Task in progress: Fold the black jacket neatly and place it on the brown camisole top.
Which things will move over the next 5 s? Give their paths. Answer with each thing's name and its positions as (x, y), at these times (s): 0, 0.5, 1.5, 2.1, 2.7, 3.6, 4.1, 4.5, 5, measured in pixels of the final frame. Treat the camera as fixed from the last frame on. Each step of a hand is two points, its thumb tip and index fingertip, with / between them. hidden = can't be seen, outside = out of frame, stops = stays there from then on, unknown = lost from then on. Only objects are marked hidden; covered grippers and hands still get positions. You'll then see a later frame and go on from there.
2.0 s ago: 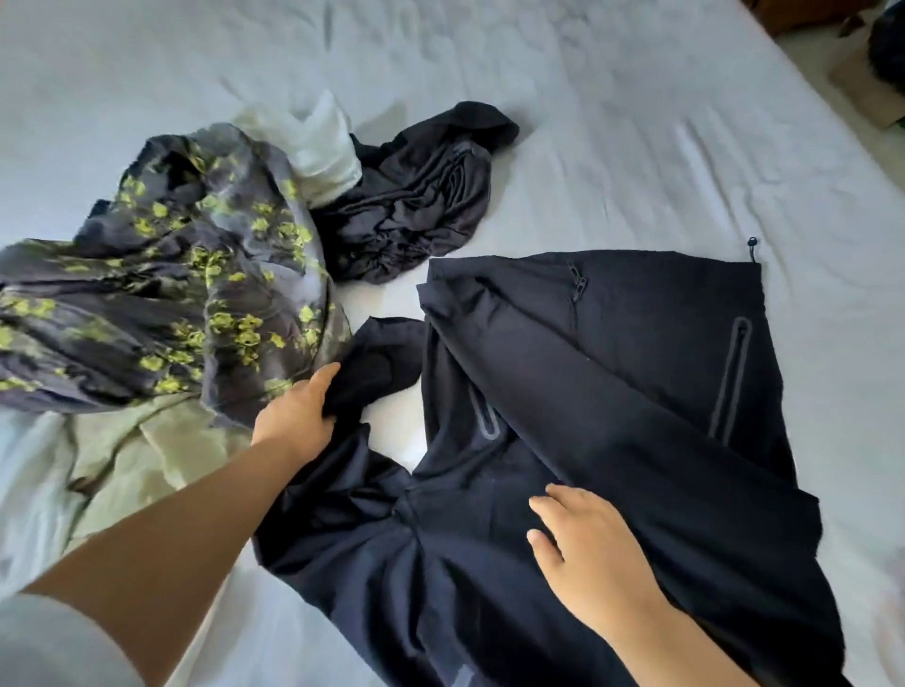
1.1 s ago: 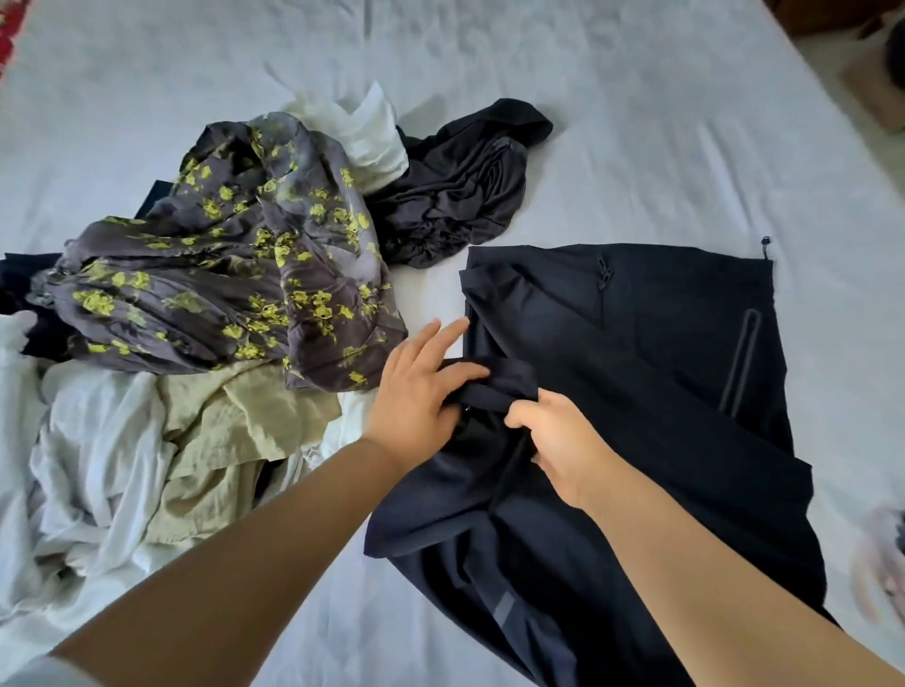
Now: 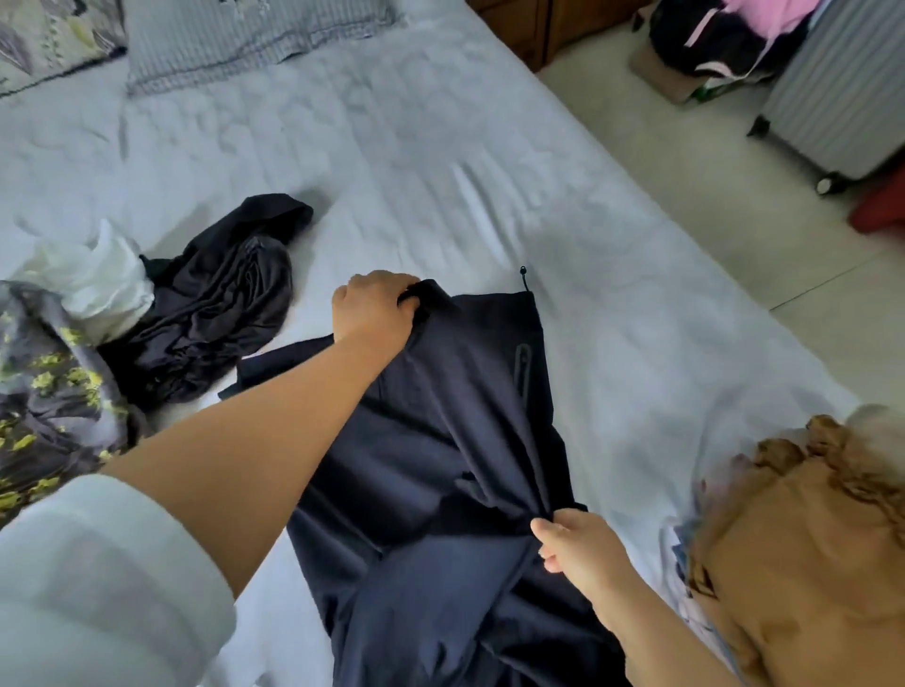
black hooded jacket: (445, 496) (438, 478) (423, 509) (420, 543) (407, 557) (434, 494) (428, 491) (424, 513) (435, 589)
left hand: (409, 292)/(408, 279) (416, 483)/(415, 484) (329, 610)/(286, 547) (316, 633)/(281, 585) (291, 596)/(305, 557) (409, 456)/(400, 442) (398, 460)/(398, 442) (354, 668)/(340, 559) outside
right hand: (538, 520)/(551, 542) (516, 391)/(526, 365) (501, 395)/(502, 342) (434, 544)/(393, 499) (460, 510)/(457, 506) (470, 324)/(483, 319) (516, 327)/(509, 312) (528, 356)/(520, 302) outside/(496, 641)

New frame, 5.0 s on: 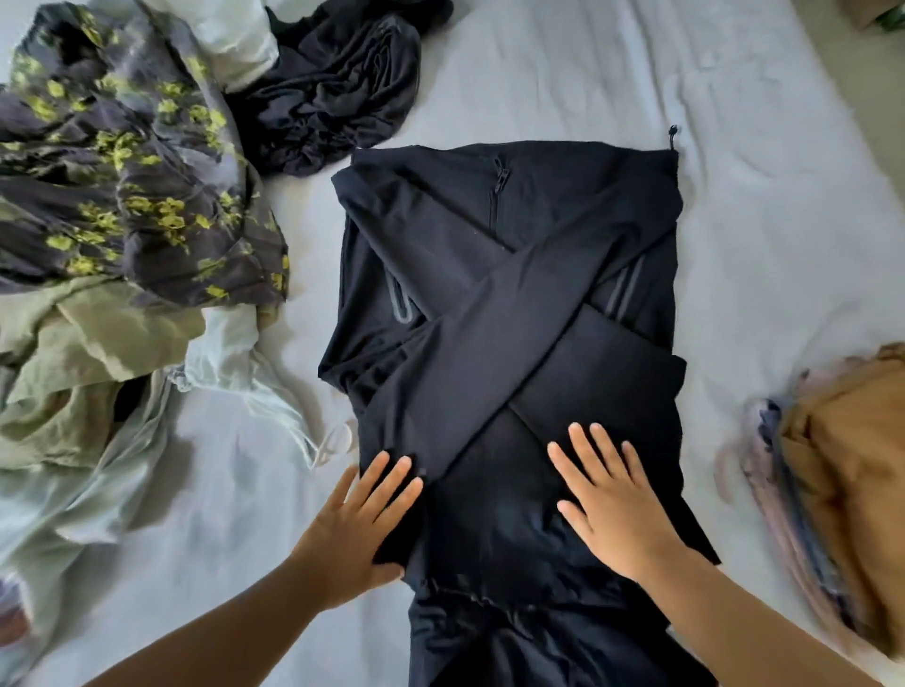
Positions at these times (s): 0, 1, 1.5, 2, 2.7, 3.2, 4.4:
black hooded jacket: (516, 397) (515, 483) (514, 407) (506, 355) (508, 357) (509, 354) (505, 333)
left hand: (399, 591)/(413, 491) outside (380, 447)/(360, 484) (499, 452)/(497, 361) (458, 472)/(442, 442) (474, 455)/(482, 358) (455, 369)/(459, 352)
right hand: (562, 499)/(559, 452) outside (651, 472)/(685, 497) (514, 455)/(560, 360) (542, 459)/(556, 434) (536, 409)/(558, 411) (584, 368)/(588, 359)

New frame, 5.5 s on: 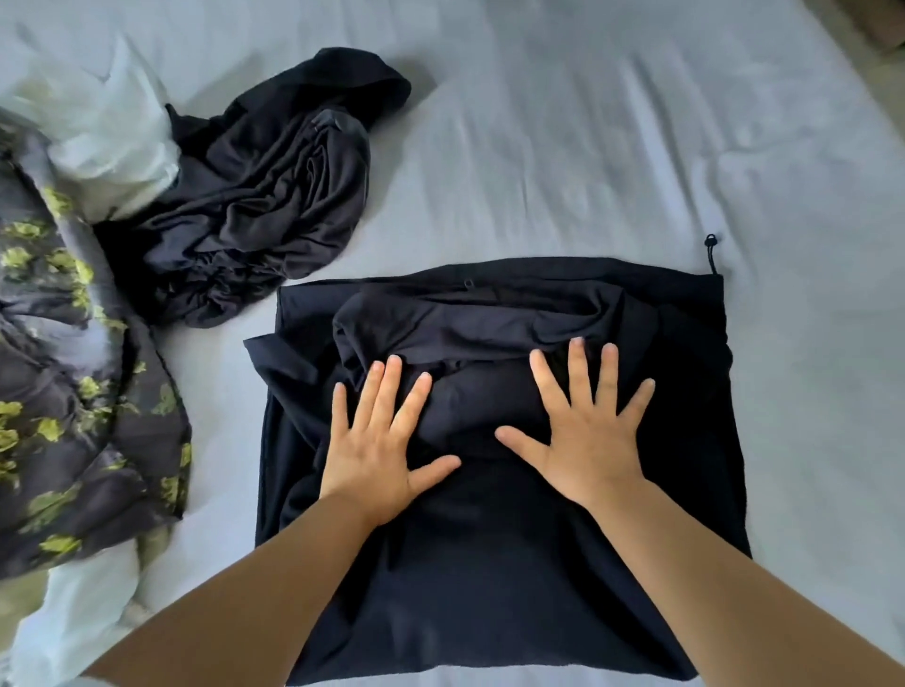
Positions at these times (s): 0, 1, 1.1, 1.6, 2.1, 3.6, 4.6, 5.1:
black hooded jacket: (502, 467) (500, 485) (500, 488) (508, 491) (465, 504) (341, 467) (485, 594) (489, 657)
left hand: (451, 453)/(415, 370) (632, 590)/(592, 468) (663, 663)/(636, 516) (757, 648)/(744, 522) (646, 598)/(654, 528) (352, 525)/(312, 480) (376, 512)/(414, 441) (375, 610)/(339, 543)
right hand: (503, 426)/(542, 349) (633, 434)/(710, 358) (634, 441)/(702, 353) (653, 419)/(683, 316) (658, 389)/(668, 278) (368, 336)/(380, 268) (591, 470)/(669, 414) (596, 532)/(626, 429)

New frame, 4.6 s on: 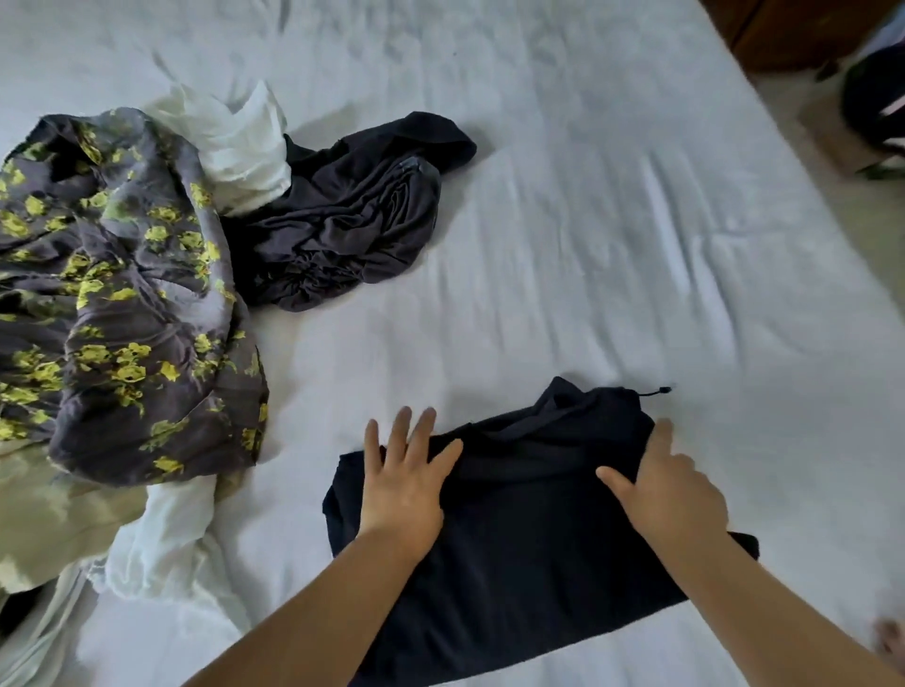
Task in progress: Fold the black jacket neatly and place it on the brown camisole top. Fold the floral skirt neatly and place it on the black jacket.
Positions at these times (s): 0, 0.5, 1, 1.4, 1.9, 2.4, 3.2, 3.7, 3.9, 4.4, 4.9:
black hooded jacket: (523, 531) (499, 510) (612, 517) outside (769, 626) (864, 628) stops
gray skirt with yellow flowers: (120, 297) (120, 297) (120, 297) (120, 297) (120, 297) (120, 297) (120, 297) (6, 297) outside outside outside
left hand: (423, 477)/(460, 421) (417, 555)/(407, 485) (688, 686)/(787, 626) unknown
right hand: (602, 460)/(665, 422) (603, 509)/(633, 426) outside unknown

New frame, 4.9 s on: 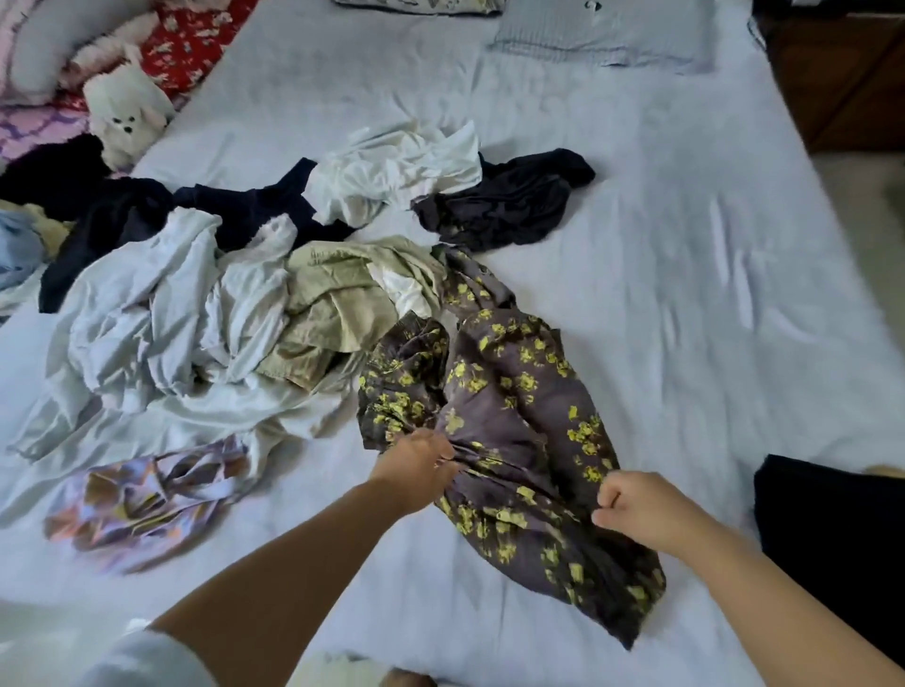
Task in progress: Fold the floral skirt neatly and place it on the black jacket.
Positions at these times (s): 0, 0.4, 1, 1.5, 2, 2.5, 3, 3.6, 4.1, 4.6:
gray skirt with yellow flowers: (509, 432) (499, 413) (500, 412) (532, 453) (565, 408) (608, 247) (360, 111) (419, 173) (476, 193) (575, 225)
left hand: (455, 457)/(452, 448) (389, 417)/(375, 361) (433, 349)/(455, 323) (470, 408)/(448, 412) (464, 291)/(419, 184) unknown
right hand: (593, 515)/(601, 509) (458, 439)/(462, 434) (435, 340)/(440, 284) (553, 335)/(576, 318) outside unknown

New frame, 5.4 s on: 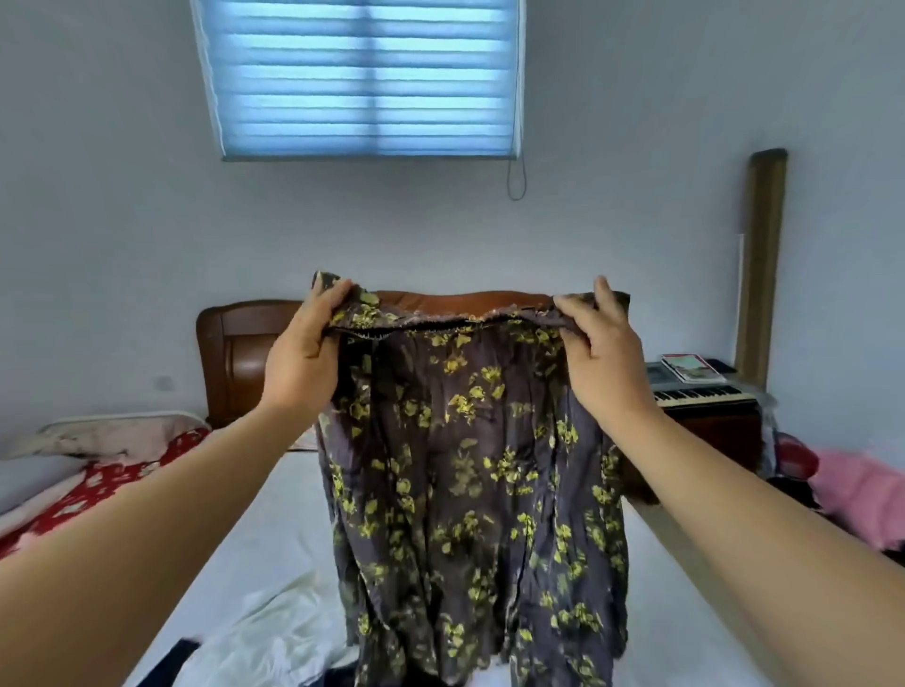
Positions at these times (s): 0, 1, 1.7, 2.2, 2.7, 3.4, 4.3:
gray skirt with yellow flowers: (474, 482) outside hidden outside outside outside outside

